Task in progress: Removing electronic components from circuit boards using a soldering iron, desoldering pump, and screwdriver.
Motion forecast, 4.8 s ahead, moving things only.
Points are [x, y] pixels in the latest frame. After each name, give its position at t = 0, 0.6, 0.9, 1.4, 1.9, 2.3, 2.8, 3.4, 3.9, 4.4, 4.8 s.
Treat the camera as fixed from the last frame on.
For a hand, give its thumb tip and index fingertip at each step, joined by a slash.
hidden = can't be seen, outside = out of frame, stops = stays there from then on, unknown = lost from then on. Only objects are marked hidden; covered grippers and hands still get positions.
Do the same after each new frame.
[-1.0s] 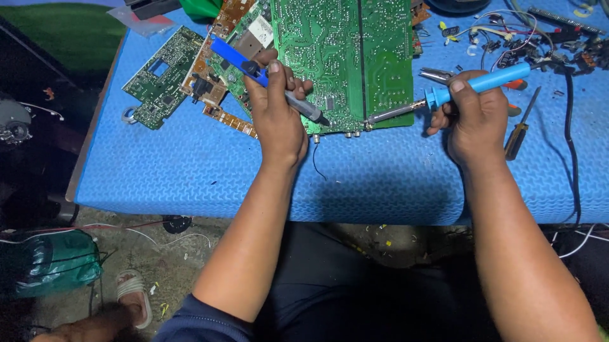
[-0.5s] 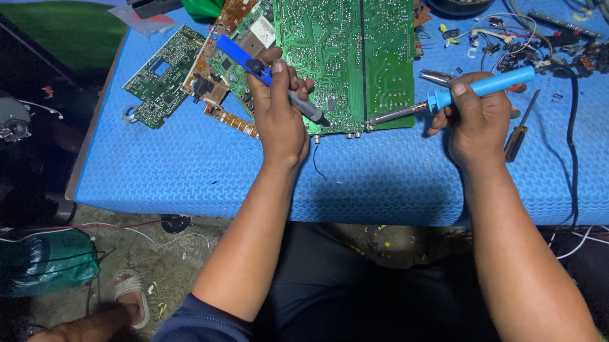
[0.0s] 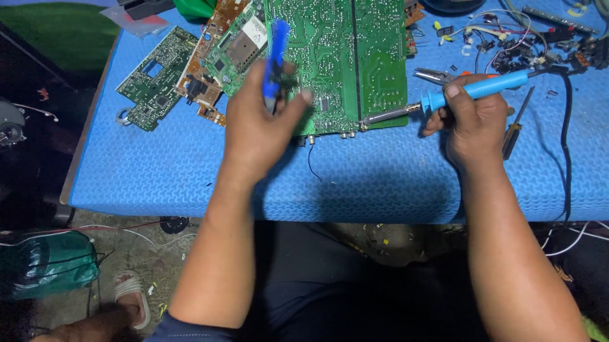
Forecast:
light blue soldering iron: [453, 96] [450, 104] [449, 105] [448, 104] [449, 103] [449, 104] [449, 102] [451, 103] [445, 106] [451, 126] [430, 164]
blue and grey desoldering pump: [274, 78] [273, 115] [272, 115] [260, 82] [327, 69] [336, 78] [371, 98] [272, 94] [269, 102] [272, 117] [276, 130]
left hand: [302, 90]/[286, 76] [298, 137]/[278, 96] [298, 135]/[279, 97] [284, 81]/[279, 50] [347, 64]/[347, 59] [356, 74]/[356, 66] [385, 100]/[381, 91] [299, 110]/[282, 96] [298, 116]/[277, 87] [294, 124]/[271, 84] [289, 131]/[271, 93]
right hand: [449, 86]/[448, 96] [450, 97]/[448, 100] [450, 95]/[448, 99] [450, 96]/[448, 98] [451, 95]/[448, 98] [451, 96]/[448, 97] [450, 95]/[449, 102] [455, 95]/[449, 96] [448, 97]/[444, 99] [456, 118]/[458, 128] [435, 161]/[435, 158]

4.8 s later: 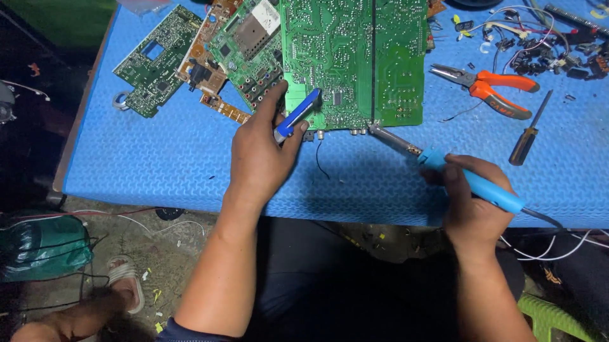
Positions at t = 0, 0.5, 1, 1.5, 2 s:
light blue soldering iron: [447, 168] [443, 168] [441, 170] [437, 173] [436, 174]
right hand: [453, 166]/[453, 162] [448, 168]/[450, 163] [446, 171]/[448, 164] [439, 171]/[445, 169] [436, 173]/[444, 170]

